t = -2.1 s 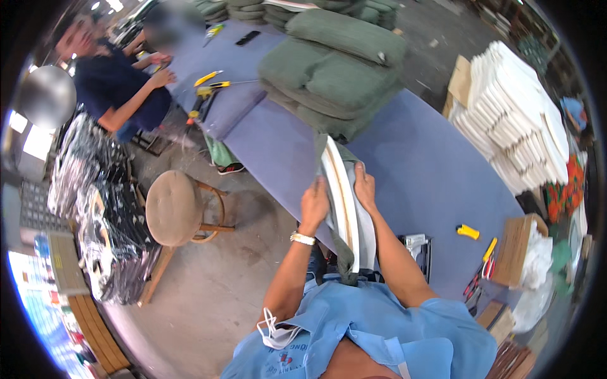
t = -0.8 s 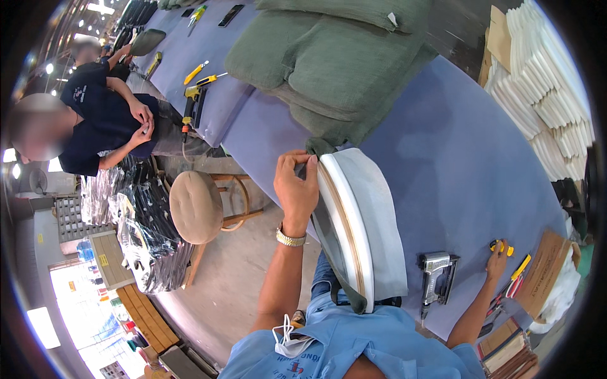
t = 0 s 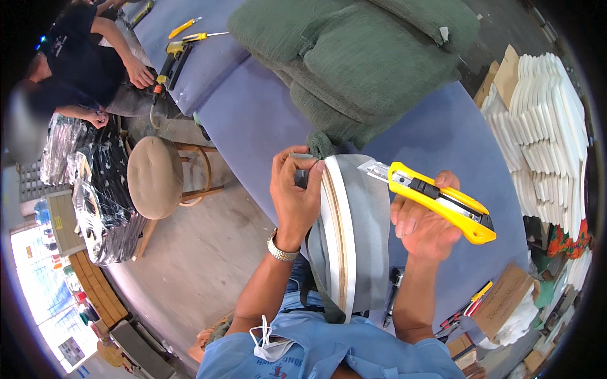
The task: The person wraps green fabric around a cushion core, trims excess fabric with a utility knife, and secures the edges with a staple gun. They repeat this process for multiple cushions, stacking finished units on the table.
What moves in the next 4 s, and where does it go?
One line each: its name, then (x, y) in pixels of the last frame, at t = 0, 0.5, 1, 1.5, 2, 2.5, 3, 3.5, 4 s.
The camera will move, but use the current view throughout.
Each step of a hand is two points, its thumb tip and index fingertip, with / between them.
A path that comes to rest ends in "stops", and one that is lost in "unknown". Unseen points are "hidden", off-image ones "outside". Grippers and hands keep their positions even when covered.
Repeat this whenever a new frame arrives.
yellow utility knife: (434, 199) (366, 195) (349, 197) (347, 203) (345, 210) (347, 216) (366, 212) (354, 197) (349, 195)
left hand: (320, 165)/(311, 165) (320, 166)/(312, 170) (318, 167)/(311, 173) (311, 165)/(305, 170) (309, 166)/(304, 172) (304, 168)/(304, 172) (312, 167)/(304, 164) (310, 164)/(306, 165) (309, 163)/(303, 164)
right hand: (463, 241)/(436, 174) (361, 196)/(363, 169) (340, 193)/(339, 173) (336, 198)/(332, 185) (332, 205)/(329, 191) (333, 211)/(331, 198) (351, 202)/(350, 187) (339, 193)/(339, 178) (333, 190)/(333, 175)

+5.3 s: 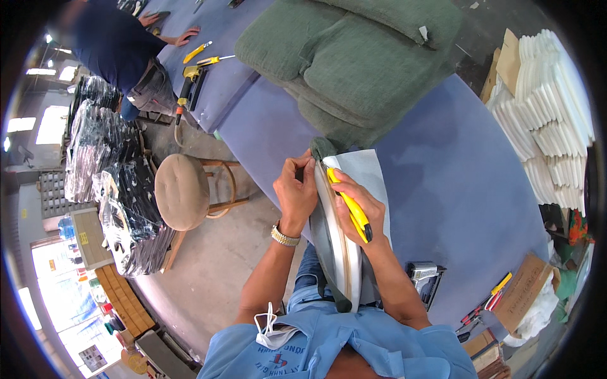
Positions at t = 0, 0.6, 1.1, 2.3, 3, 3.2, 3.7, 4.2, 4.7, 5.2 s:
cushion core with green fabric cover: (341, 232) (350, 231) (350, 233) (343, 237) (371, 273) (380, 264) (389, 250) (385, 257) (395, 263) (396, 268)
yellow utility knife: (348, 203) (414, 197) (456, 211) (449, 211) stops
left hand: (311, 163)/(307, 165) (312, 167)/(307, 162) (318, 168)/(314, 157) (334, 167)/(316, 143) (400, 246)/(409, 222) (395, 257)/(414, 239) (403, 261)/(415, 251) (427, 212)/(436, 205) (421, 239)/(435, 211) (412, 246)/(433, 213)
right hand: (338, 197)/(336, 186) (412, 190)/(409, 173) (449, 213)/(459, 207) (336, 148)/(337, 149) (423, 233)/(418, 232) (434, 242)/(418, 239) (422, 235)/(421, 247) (423, 234)/(415, 242) (424, 237)/(422, 250) (420, 244)/(420, 244)

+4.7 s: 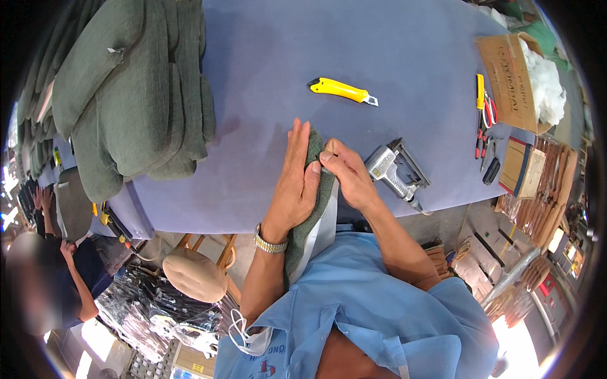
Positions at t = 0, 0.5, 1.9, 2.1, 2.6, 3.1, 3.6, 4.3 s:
silver pneumatic staple gun: (396, 171) (396, 171) (361, 180) (360, 182) (364, 183) (362, 185) (353, 182) (376, 162)
left hand: (317, 164)/(304, 124) (322, 173)/(302, 130) (315, 174)/(299, 128) (314, 175)/(299, 128) (314, 174)/(301, 126) (311, 176)/(300, 127) (308, 176)/(300, 127) (309, 167)/(286, 125)
right hand: (320, 156)/(334, 167) (330, 162)/(335, 158) (355, 191)/(342, 146) (356, 197)/(341, 148) (364, 197)/(348, 148) (361, 201)/(346, 149) (354, 194)/(339, 151) (374, 173)/(367, 133)

